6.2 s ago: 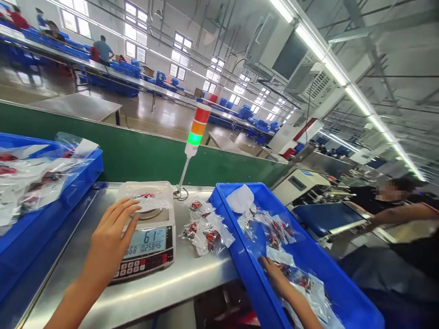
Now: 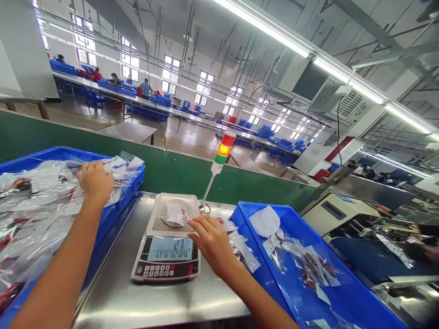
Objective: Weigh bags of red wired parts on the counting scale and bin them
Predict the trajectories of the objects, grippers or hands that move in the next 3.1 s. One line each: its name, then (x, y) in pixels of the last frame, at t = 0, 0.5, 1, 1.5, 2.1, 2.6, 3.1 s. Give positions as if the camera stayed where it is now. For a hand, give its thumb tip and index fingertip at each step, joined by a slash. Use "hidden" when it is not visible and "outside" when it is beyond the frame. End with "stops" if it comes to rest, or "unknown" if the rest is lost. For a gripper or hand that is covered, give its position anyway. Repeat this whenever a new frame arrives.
clear bag of red wired parts: (176, 216) (176, 216) (176, 216) (177, 207) (111, 169) hidden hidden
clear bag of red wired parts: hidden (315, 277) (312, 281) (249, 219) (179, 209) stops
right hand: (192, 229)/(187, 222) (320, 282)/(324, 281) (316, 273)/(317, 280) (262, 217)/(260, 219) (204, 236)/(198, 225) (303, 276)/(310, 275) (323, 286)/(318, 278)

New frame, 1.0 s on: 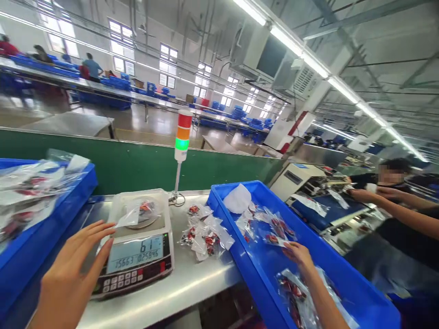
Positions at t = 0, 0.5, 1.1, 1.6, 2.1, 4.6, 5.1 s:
clear bag of red wired parts: (139, 212) (139, 208) (25, 180) hidden hidden hidden hidden
clear bag of red wired parts: (276, 241) (215, 204) (141, 210) (141, 210) (141, 210) hidden hidden
clear bag of red wired parts: hidden hidden hidden (276, 231) (278, 229) (136, 211) outside
clear bag of red wired parts: hidden hidden hidden hidden hidden (220, 223) (133, 214)
right hand: (279, 234)/(280, 240) (225, 200)/(225, 202) (170, 234)/(161, 223) (270, 239)/(275, 237) (285, 243)/(281, 237) (235, 203)/(237, 206) (147, 222)/(144, 216)

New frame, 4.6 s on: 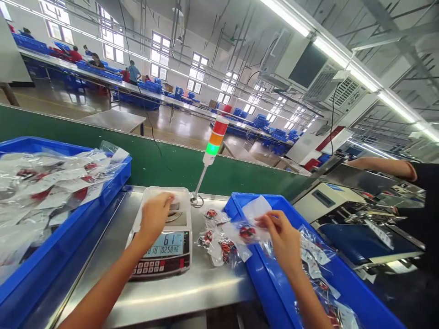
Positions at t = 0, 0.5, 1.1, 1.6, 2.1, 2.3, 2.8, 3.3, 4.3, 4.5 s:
clear bag of red wired parts: (167, 205) (80, 152) hidden hidden hidden hidden hidden hidden hidden hidden
clear bag of red wired parts: (247, 232) (166, 207) (169, 206) (169, 206) (149, 180) (54, 173) hidden hidden hidden hidden
clear bag of red wired parts: hidden hidden (286, 249) (296, 251) (196, 191) (163, 203) (169, 196) (169, 196) (170, 194) (154, 165)
clear bag of red wired parts: hidden hidden hidden hidden hidden hidden (269, 237) (264, 240) (289, 253) (232, 200)
left hand: (169, 197)/(172, 198) (74, 150)/(74, 145) (106, 195)/(110, 181) (165, 226)/(170, 213) (139, 178)/(142, 176) (36, 174)/(39, 167) (132, 202)/(135, 196) (179, 207)/(179, 205) (173, 179)/(170, 181) (139, 161)/(140, 162)
right hand: (266, 215)/(265, 219) (177, 216)/(175, 211) (284, 253)/(282, 247) (293, 250)/(296, 252) (205, 204)/(197, 195) (172, 210)/(164, 198) (272, 239)/(269, 234) (260, 248)/(265, 238) (308, 251)/(301, 251) (247, 193)/(240, 198)

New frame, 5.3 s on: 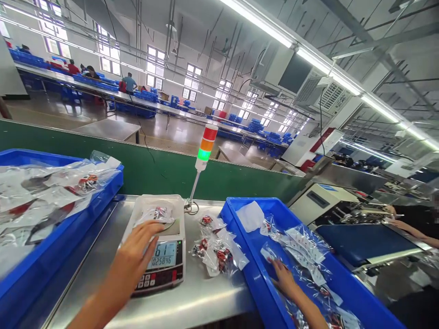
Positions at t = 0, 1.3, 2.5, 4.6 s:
clear bag of red wired parts: (156, 216) (110, 167) hidden hidden
clear bag of red wired parts: (272, 257) (167, 211) (164, 211) hidden
left hand: (158, 240)/(166, 230) (86, 155)/(87, 158) (99, 202)/(102, 198) (150, 218)/(154, 216)
right hand: (270, 270)/(265, 259) (192, 192)/(190, 195) (273, 266)/(274, 260) (301, 323)/(298, 306)

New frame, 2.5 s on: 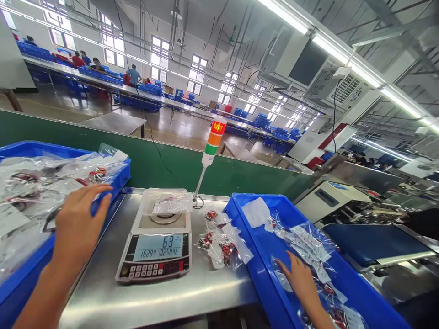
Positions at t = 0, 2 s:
left hand: (110, 194)/(112, 190) (158, 210)/(162, 209)
right hand: (278, 262)/(278, 256) (303, 316)/(300, 300)

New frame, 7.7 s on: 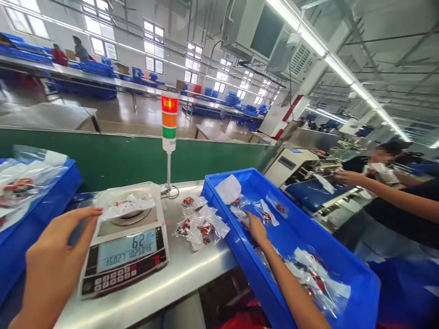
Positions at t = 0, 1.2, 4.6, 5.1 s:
clear bag of red wired parts: (128, 207) outside hidden hidden
clear bag of red wired parts: (241, 216) (131, 205) hidden hidden
clear bag of red wired parts: hidden hidden (240, 206) (150, 188)
left hand: (96, 219)/(100, 214) outside unknown
right hand: (244, 221)/(245, 213) (194, 188)/(191, 185) (238, 224)/(235, 219) (168, 193)/(157, 184)

